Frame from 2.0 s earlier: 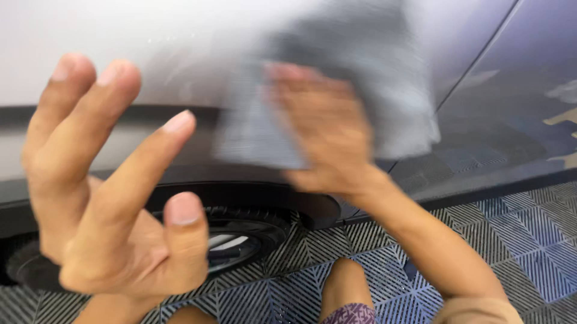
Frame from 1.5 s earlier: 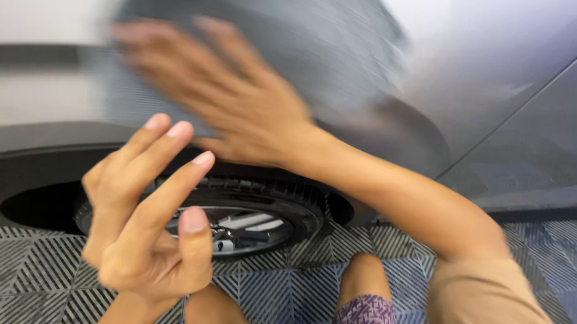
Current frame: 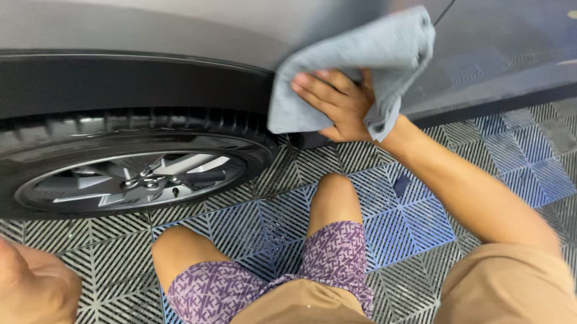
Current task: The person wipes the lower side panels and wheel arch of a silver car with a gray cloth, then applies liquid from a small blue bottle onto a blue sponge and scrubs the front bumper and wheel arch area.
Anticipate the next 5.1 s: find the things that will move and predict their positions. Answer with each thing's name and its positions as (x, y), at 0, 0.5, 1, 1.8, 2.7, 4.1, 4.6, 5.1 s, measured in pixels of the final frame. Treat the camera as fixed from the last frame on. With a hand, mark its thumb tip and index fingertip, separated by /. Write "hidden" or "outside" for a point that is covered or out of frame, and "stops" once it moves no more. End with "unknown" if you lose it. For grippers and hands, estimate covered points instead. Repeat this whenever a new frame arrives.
gray microfiber cloth: (352, 74) (366, 151) (394, 103) (418, 76) outside outside outside outside
right hand: (311, 128)/(295, 86) (347, 167)/(340, 145) (345, 135)/(350, 97) (351, 113)/(372, 69) outside unknown

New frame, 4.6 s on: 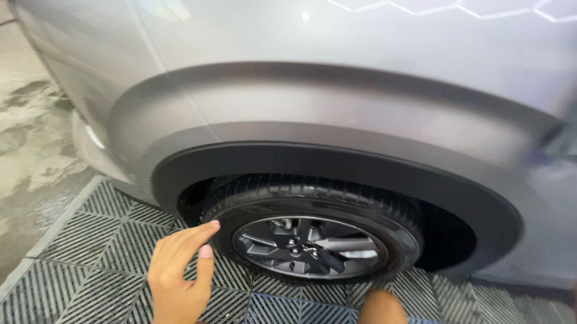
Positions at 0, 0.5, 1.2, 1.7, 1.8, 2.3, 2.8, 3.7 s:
gray microfiber cloth: (568, 135) (479, 114) (367, 87) (499, 125) (430, 97) (264, 113) (573, 231) (488, 127)
left hand: (208, 245)/(212, 228) (195, 251)/(199, 235) (253, 237)/(258, 225) (232, 242)/(237, 230) (228, 248)/(233, 236) (242, 260)/(249, 246) outside outside/(441, 308)

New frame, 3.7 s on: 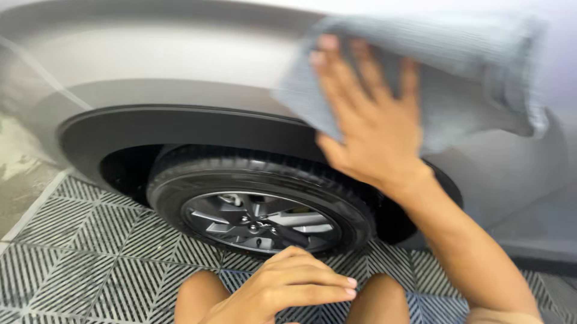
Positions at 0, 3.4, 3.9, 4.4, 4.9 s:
gray microfiber cloth: (415, 81) outside (576, 27) outside (129, 37)
left hand: outside/(341, 292) (177, 273)/(200, 239) (223, 238)/(241, 217) (206, 256)/(220, 236) (188, 264)/(203, 237)
right hand: (325, 136)/(324, 63) outside (509, 12)/outside (231, 50)/outside (152, 114)/(87, 79)

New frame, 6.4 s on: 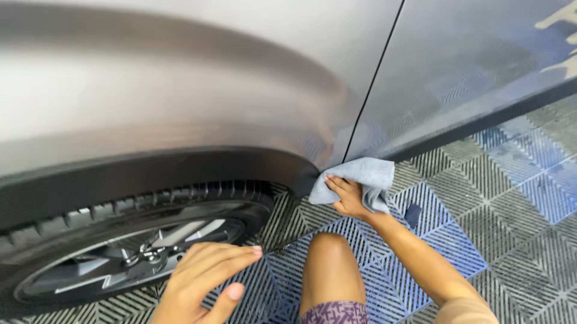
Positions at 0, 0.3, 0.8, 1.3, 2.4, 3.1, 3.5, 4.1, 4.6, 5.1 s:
gray microfiber cloth: (356, 182) (363, 104) hidden hidden hidden hidden hidden hidden hidden hidden
left hand: (241, 286)/(249, 256) (194, 319)/(222, 246) unknown
right hand: (331, 199)/(326, 176) (288, 170)/(302, 110) unknown

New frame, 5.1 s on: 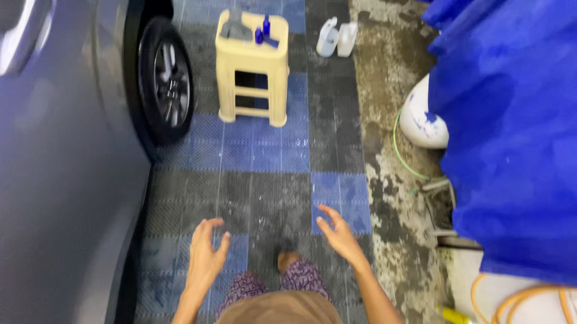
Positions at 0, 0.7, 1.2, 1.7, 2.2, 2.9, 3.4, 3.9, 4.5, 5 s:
small blue bottle: (259, 36) (259, 36) (301, 29) outside (403, 190) outside outside outside outside hidden
sponge applicator wrapped in blue cloth: (271, 41) (271, 41) (312, 21) outside (372, 158) outside outside outside outside outside
left hand: (227, 227)/(219, 211) (290, 106)/(276, 93) (286, 88)/(280, 81) (288, 63)/(280, 62) (316, 179)/(301, 186) outside outside outside outside outside
right hand: (318, 213)/(320, 199) (300, 104)/(299, 97) (301, 84)/(299, 75) (316, 24)/(301, 5) (326, 150)/(302, 159) outside outside outside outside outside

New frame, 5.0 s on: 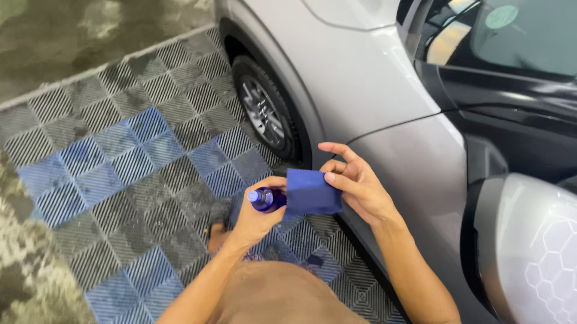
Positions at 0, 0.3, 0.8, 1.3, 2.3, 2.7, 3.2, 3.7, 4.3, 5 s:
small blue bottle: (264, 199) (257, 139) (255, 89) (287, 76) (252, 37) (233, 11) (233, 15) (249, 1) (255, 8) (233, 18)
sponge applicator wrapped in blue cloth: (313, 192) (296, 142) (283, 94) (306, 95) (275, 50) (243, 30) (256, 50) (258, 48) (258, 50) (247, 53)
left hand: (289, 210)/(291, 188) (276, 153)/(281, 134) (272, 105)/(279, 91) (300, 94)/(311, 84) (268, 46)/(270, 47) (241, 22)/(253, 19) (235, 14)/(252, 15) (242, 9)/outside (240, 10)/outside (219, 19)/(242, 7)
right hand: (327, 177)/(319, 150) (312, 122)/(313, 105) (278, 94)/(286, 78) (305, 92)/(319, 78) (285, 45)/(283, 46) (248, 30)/(250, 31) (260, 51)/(262, 48) (264, 50)/(270, 47) (263, 53)/(268, 49) (252, 54)/(257, 50)

